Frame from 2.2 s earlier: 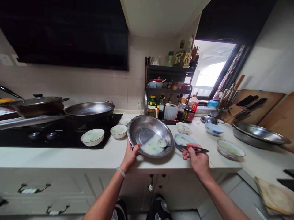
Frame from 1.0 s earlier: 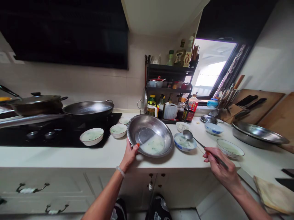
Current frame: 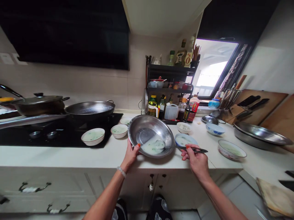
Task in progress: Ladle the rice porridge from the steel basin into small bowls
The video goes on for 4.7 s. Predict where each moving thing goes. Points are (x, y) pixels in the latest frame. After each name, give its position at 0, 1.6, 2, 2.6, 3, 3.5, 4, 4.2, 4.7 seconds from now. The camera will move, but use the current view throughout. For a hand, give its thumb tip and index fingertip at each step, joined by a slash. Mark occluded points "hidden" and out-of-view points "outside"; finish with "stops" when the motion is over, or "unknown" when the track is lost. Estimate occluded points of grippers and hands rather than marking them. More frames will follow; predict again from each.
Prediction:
long-handled steel spoon: (181, 148) (207, 147) (191, 148) (179, 147) (184, 147) stops
right hand: (187, 145)/(187, 146) (211, 153)/(208, 148) (198, 149)/(195, 147) (186, 145)/(186, 146) (191, 145)/(191, 145) stops

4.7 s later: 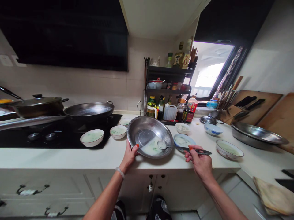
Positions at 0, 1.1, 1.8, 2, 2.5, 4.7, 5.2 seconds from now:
long-handled steel spoon: (184, 149) (183, 149) (183, 149) (183, 149) (183, 149) (204, 148) (177, 149)
right hand: (190, 147)/(190, 146) (190, 147)/(190, 147) (189, 147)/(190, 147) (189, 147)/(189, 147) (189, 148)/(189, 147) (209, 154)/(206, 149) (181, 152)/(178, 149)

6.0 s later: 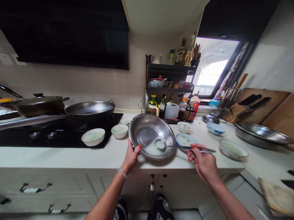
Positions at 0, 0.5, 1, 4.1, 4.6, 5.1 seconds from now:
long-handled steel spoon: (184, 147) (202, 144) (210, 149) (214, 146) (215, 149) (184, 148)
right hand: (191, 146)/(192, 145) (209, 143)/(211, 142) (215, 156)/(212, 151) (220, 149)/(217, 147) (221, 155)/(219, 150) (189, 152)/(186, 149)

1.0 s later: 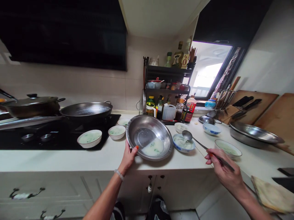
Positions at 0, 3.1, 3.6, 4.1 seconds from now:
long-handled steel spoon: (206, 149) (209, 146) (210, 149) (181, 149)
right hand: (210, 156)/(207, 151) (215, 149)/(213, 147) (216, 155)/(214, 150) (185, 152)/(183, 150)

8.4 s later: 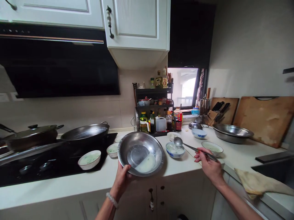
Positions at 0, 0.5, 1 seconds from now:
round steel basin: (141, 154) (143, 142) (165, 126)
long-handled steel spoon: (195, 149) (202, 139) (195, 124)
left hand: (132, 165)/(127, 153) (132, 152)/(129, 149) (154, 132)/(153, 131)
right hand: (199, 151)/(197, 149) (208, 140)/(210, 140) (200, 128)/(196, 127)

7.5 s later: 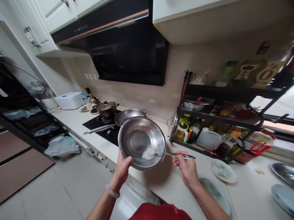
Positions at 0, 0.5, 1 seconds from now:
long-handled steel spoon: (171, 154) (163, 135) (160, 132)
right hand: (178, 153)/(178, 153) (167, 133)/(169, 134) (162, 134)/(161, 134)

